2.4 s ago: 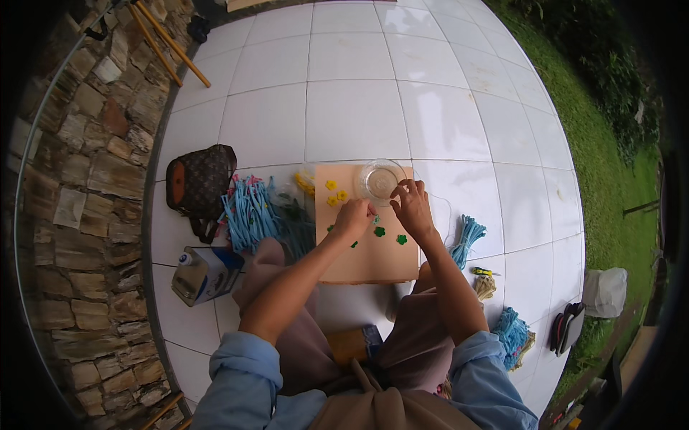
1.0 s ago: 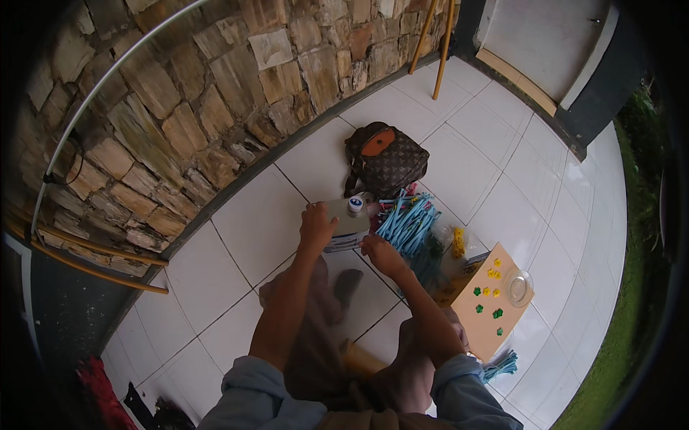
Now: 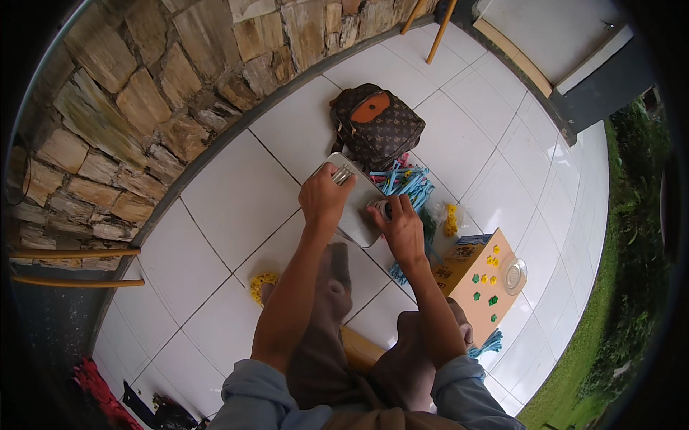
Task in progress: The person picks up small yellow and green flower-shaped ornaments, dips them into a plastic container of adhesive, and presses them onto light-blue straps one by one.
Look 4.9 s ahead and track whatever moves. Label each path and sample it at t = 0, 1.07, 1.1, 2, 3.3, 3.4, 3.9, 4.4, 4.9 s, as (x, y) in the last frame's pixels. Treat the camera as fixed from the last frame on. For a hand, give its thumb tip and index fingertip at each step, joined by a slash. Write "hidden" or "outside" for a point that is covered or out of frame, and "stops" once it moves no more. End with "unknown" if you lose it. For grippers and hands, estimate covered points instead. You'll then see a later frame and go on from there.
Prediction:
blue and white metal adhesive can: (353, 201) (475, 250) (476, 249) (485, 245) (520, 277) (523, 280) (533, 262) (530, 262) (540, 258)
small blue and white can cap: (385, 210) (492, 294) (490, 292) (489, 300) stops
left hand: (355, 178)/(335, 174) (479, 216)/(462, 210) (479, 216)/(462, 209) (492, 212)/(470, 202) (520, 260)/(521, 219) (525, 266)/(535, 225) (541, 264)/(556, 227) (534, 263)/(552, 233) (536, 261)/(559, 239)
right hand: (374, 210)/(389, 200) (475, 293)/(497, 280) (473, 292)/(494, 280) (449, 273)/(512, 257) (531, 294)/(527, 279) (531, 296)/(522, 275) (523, 286)/(512, 256) (510, 282)/(496, 254) (515, 283)/(500, 253)

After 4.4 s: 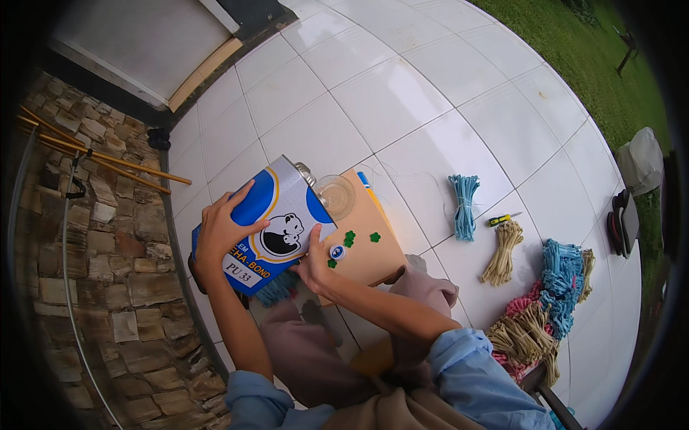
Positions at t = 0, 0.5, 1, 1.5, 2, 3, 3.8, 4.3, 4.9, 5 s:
blue and white metal adhesive can: (269, 228) (268, 212) (268, 221) (263, 210) (271, 205) (268, 218) (269, 200) (267, 207) (257, 232) (254, 236)
left hand: (270, 225)/(252, 182) (271, 218)/(262, 165) (267, 227)/(256, 175) (268, 220)/(260, 163) (278, 214)/(273, 158) (265, 225)/(256, 175) (279, 202)/(283, 151) (269, 212)/(267, 160) (249, 274)/(207, 248) (252, 280)/(206, 255)

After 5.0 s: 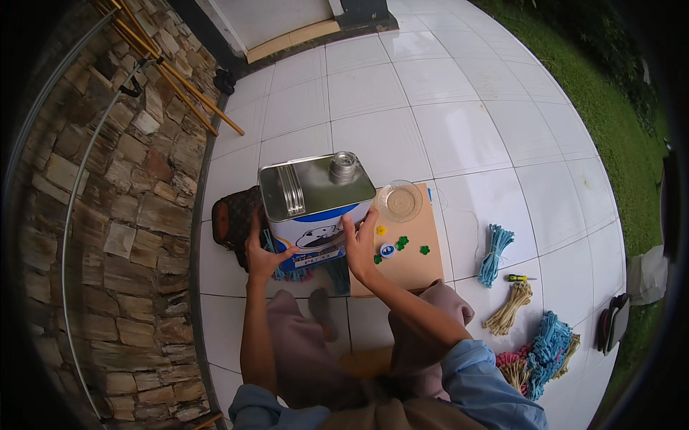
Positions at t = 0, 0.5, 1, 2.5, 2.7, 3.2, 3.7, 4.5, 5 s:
blue and white metal adhesive can: (315, 206) (273, 231) (260, 286) (260, 307) stops
small blue and white can cap: (386, 250) (386, 250) (386, 250) (386, 250) (386, 250) (392, 247) (303, 234) (248, 292) (245, 293)
left hand: (296, 247)/(258, 206) (279, 278)/(245, 249) (267, 315)/(234, 290) (254, 260)/(237, 245) (344, 264)/(340, 239) (388, 247)/(384, 240) (307, 235)/(300, 227) (258, 289)/(254, 287) (257, 282)/(247, 275)
right hand: (344, 215)/(359, 204) (299, 239)/(316, 214) (261, 275)/(277, 267) (301, 268)/(291, 260) (380, 230)/(372, 223) (396, 255)/(390, 240) (313, 245)/(303, 222) (258, 296)/(247, 287) (263, 295)/(245, 283)

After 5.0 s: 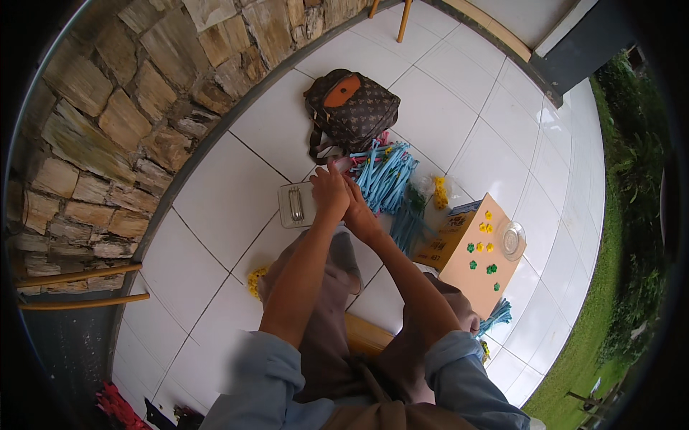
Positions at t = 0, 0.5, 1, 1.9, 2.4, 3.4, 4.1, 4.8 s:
green flower ornament: (493, 267) (493, 267) (493, 267) (509, 241) (528, 232) (479, 260) stops
green flower ornament: (489, 270) (489, 270) (489, 270) (489, 270) (489, 270) (489, 270) (489, 270) (513, 253)
left hand: (338, 183)/(333, 167) (471, 231)/(474, 220) (480, 264)/(483, 255) (502, 238)/(503, 236) (520, 228)/(519, 225) (477, 254)/(479, 252) (476, 252)/(479, 250) (505, 252)/(505, 248)
right hand: (342, 204)/(340, 178) (494, 263)/(495, 254) (500, 268)/(504, 257) (499, 258)/(504, 245) (526, 254)/(534, 237) (507, 261)/(513, 249) (506, 255)/(510, 245) (528, 265)/(532, 254)

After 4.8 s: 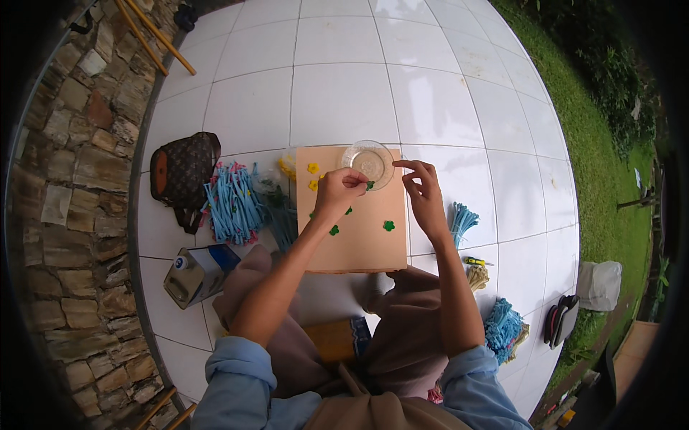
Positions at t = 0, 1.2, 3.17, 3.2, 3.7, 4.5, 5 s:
green flower ornament: (369, 185) (380, 205) (366, 215) stops
green flower ornament: (389, 226) (389, 226) (354, 159) (355, 160) (357, 162) (339, 181) (311, 180)
left hand: (367, 187)/(365, 181) (372, 199)/(373, 196) (348, 160)/(350, 159) (349, 159)/(350, 159) (351, 161)/(352, 160) (335, 178)/(333, 175) (309, 176)/(305, 174)
right hand: (405, 179)/(398, 165) (417, 183)/(421, 160) (384, 174)/(373, 153) (383, 175)/(370, 155) (385, 177)/(371, 158) (388, 195)/(383, 187) (395, 188)/(394, 177)

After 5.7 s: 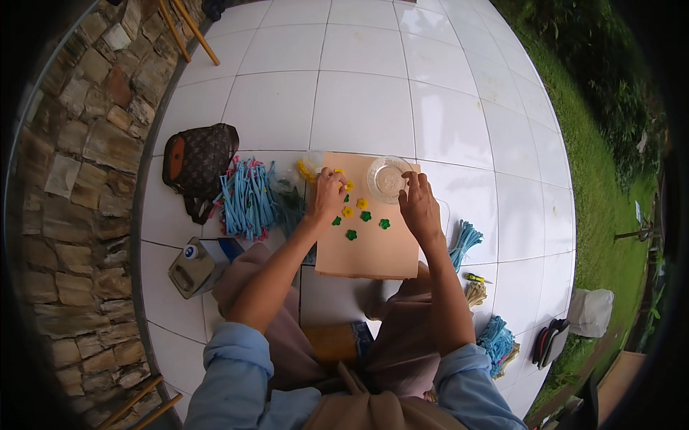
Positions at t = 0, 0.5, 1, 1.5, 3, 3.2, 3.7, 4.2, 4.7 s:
light-blue strap: hidden hidden hidden hidden (282, 194) (316, 193) (308, 192) (286, 181) (297, 200)
left hand: (342, 183)/(339, 179) (245, 178)/(236, 174) (279, 240)/(280, 240) (294, 236)/(293, 229) (285, 210)/(277, 195) (301, 219)/(293, 205) (285, 201)/(291, 200) (260, 190)/(274, 175) (292, 189)/(312, 205)
right hand: (406, 193)/(408, 176) (398, 163)/(409, 145) (299, 246)/(306, 230) (296, 233)/(315, 215) (331, 209)/(333, 160) (321, 225)/(329, 172) (403, 209)/(365, 160) (337, 225)/(346, 222) (363, 246)/(373, 245)

